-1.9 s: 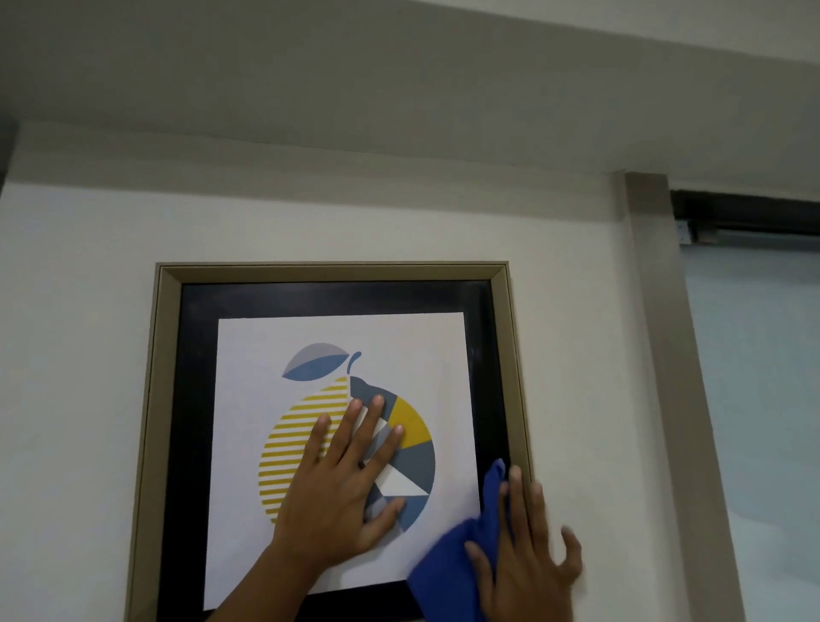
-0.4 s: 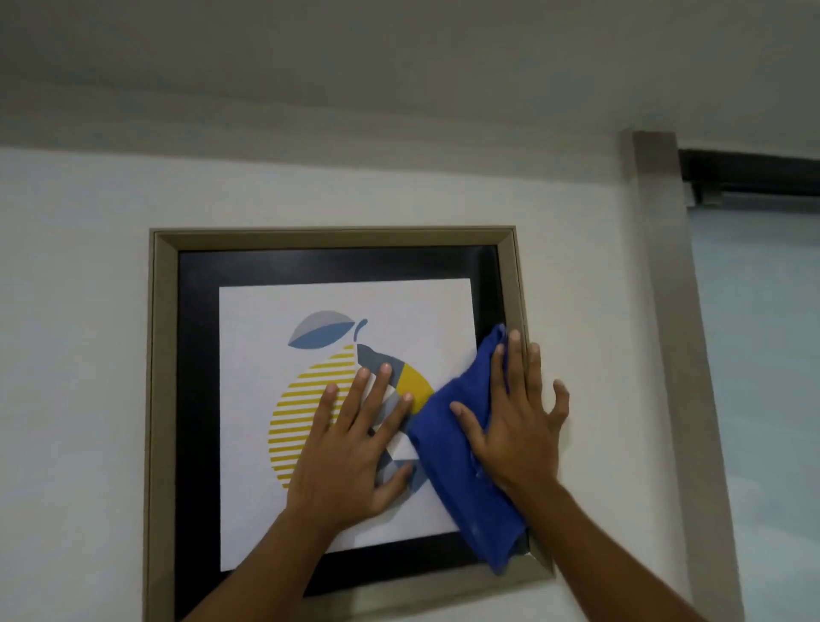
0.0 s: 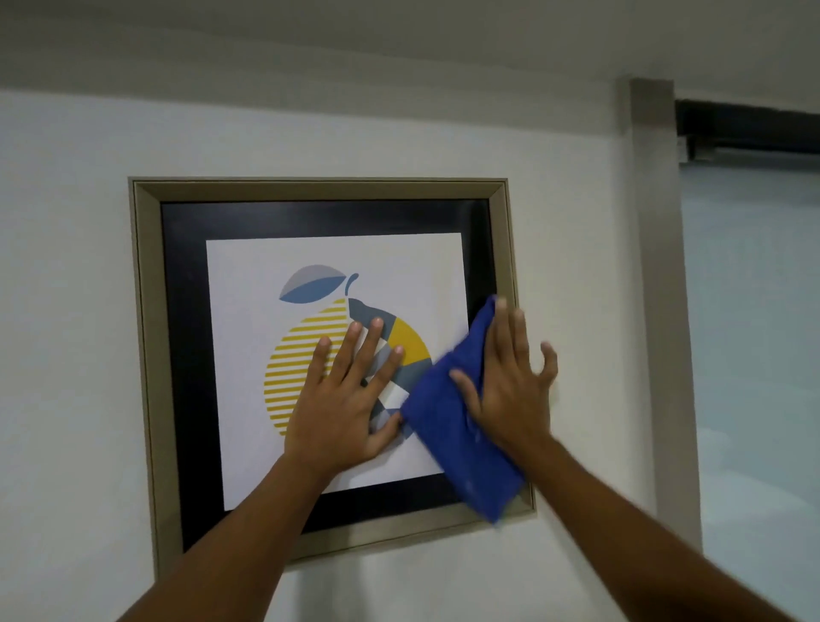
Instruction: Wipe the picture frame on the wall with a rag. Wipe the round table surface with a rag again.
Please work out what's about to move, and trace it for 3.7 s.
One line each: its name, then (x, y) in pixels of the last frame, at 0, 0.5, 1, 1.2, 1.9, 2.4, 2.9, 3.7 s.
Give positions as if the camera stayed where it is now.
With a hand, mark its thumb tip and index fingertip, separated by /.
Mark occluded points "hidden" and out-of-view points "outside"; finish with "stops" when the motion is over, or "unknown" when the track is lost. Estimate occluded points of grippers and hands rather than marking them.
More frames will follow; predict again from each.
blue rag: (464, 417) (460, 387) (457, 408) (448, 302) (463, 378) (468, 470) (543, 523) outside
left hand: (402, 405)/(393, 342) (403, 404)/(395, 340) (403, 407)/(394, 346) (404, 411)/(392, 348) (401, 411)/(395, 347) (403, 410)/(395, 343) (520, 534)/(511, 456) outside
right hand: (454, 351)/(496, 299) (475, 349)/(486, 310) (419, 397)/(473, 342) (413, 273)/(467, 218) (432, 354)/(471, 296) (439, 444)/(484, 388) (544, 505)/(541, 450) outside

